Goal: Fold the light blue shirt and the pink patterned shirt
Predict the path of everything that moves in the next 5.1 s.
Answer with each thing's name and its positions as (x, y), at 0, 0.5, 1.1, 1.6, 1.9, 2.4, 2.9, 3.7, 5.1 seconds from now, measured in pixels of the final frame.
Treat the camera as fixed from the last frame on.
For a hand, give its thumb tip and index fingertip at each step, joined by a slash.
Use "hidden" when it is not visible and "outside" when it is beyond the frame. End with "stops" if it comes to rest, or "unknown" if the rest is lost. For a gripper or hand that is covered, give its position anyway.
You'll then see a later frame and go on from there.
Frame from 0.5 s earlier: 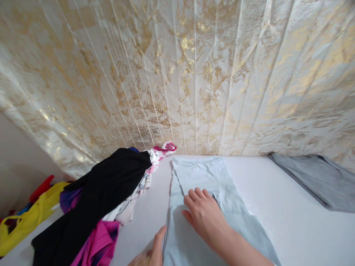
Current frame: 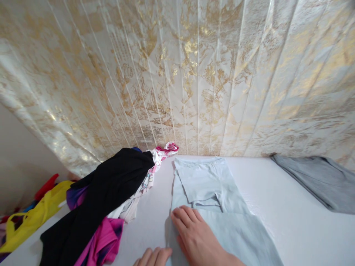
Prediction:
light blue shirt: (208, 210) (211, 208) (212, 204) (213, 203) (214, 204) (211, 205) (215, 204) (216, 203) (211, 205)
right hand: (176, 233)/(169, 218) (238, 227)/(225, 213) (265, 224)/(254, 208) (261, 232)/(249, 208) (260, 224)/(249, 206) (265, 229)/(254, 211) (267, 230)/(248, 214) (263, 229)/(262, 232) (258, 210)/(246, 205)

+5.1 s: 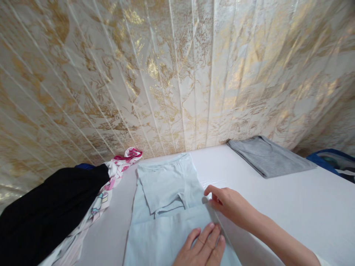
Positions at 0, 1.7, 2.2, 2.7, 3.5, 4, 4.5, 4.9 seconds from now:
right hand: (215, 199)/(206, 197) (189, 169)/(186, 160) (180, 178)/(182, 166) (165, 240)/(156, 210) (176, 204)/(170, 183) (176, 209)/(172, 187) (180, 194)/(176, 179) (184, 189)/(180, 177)

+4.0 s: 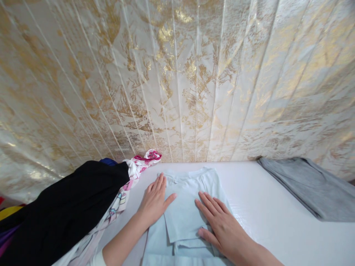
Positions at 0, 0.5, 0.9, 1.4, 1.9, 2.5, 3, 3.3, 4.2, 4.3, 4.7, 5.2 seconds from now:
left hand: (174, 193)/(167, 177) (176, 198)/(172, 182) (176, 201)/(177, 184) (200, 231)/(206, 230) (205, 226)/(208, 232) (208, 177)/(206, 172) (203, 175)/(203, 172) (203, 175)/(202, 170) (177, 183)/(178, 180) (172, 183)/(173, 179) (176, 191)/(171, 193) (234, 217)/(231, 209)
right hand: (198, 231)/(193, 201) (204, 214)/(199, 193) (207, 208)/(202, 191) (216, 206)/(204, 191) (223, 178)/(218, 171) (219, 168)/(210, 169) (215, 165)/(211, 168) (216, 164)/(212, 166) (197, 186)/(197, 172) (198, 185)/(198, 172) (196, 187)/(197, 173) (211, 180)/(206, 186)

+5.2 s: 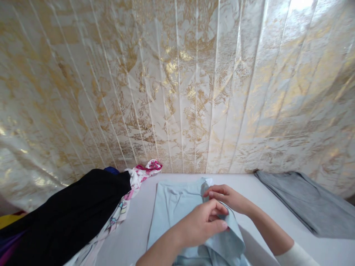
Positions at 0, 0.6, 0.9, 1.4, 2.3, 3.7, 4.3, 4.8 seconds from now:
left hand: (230, 226)/(228, 219) (167, 191)/(173, 189) (168, 190)/(172, 190) (170, 180)/(168, 176) (170, 186)/(175, 187) (177, 189)/(182, 187) (218, 246)/(218, 237) (219, 244)/(219, 238)
right hand: (209, 192)/(205, 197) (204, 196)/(202, 198) (207, 199)/(205, 199) (209, 181)/(208, 178) (198, 190)/(195, 191) (210, 210)/(201, 209) (228, 209)/(220, 214) (237, 218)/(231, 228)

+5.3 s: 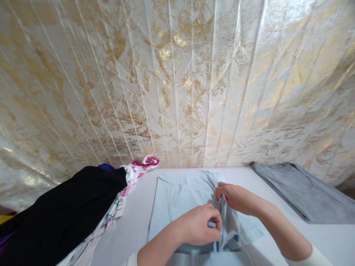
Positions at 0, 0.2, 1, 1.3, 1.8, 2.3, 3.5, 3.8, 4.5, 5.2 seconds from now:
left hand: (217, 237)/(220, 235) (208, 221)/(214, 220) (174, 185)/(177, 185) (177, 186)/(179, 186) (179, 187)/(180, 183) (178, 194)/(184, 192) (173, 233)/(178, 228) (175, 246)/(183, 243) (165, 236)/(175, 230) (203, 238)/(216, 237)
right hand: (233, 199)/(218, 203) (234, 202)/(220, 206) (209, 191)/(206, 191) (208, 187)/(204, 188) (213, 184)/(207, 183) (219, 198)/(207, 199) (199, 227)/(188, 229) (204, 236)/(194, 235) (187, 246)/(177, 251) (239, 243)/(226, 243)

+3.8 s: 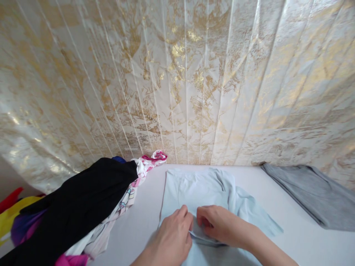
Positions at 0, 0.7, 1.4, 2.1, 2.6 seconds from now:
left hand: (183, 235)/(191, 234) (174, 225)/(183, 221) (210, 230)/(224, 231) (224, 222)/(228, 214) (224, 214)/(228, 202)
right hand: (211, 229)/(201, 228) (195, 236)/(184, 239) (247, 239)/(233, 237) (249, 221)/(240, 222) (239, 192)/(242, 201)

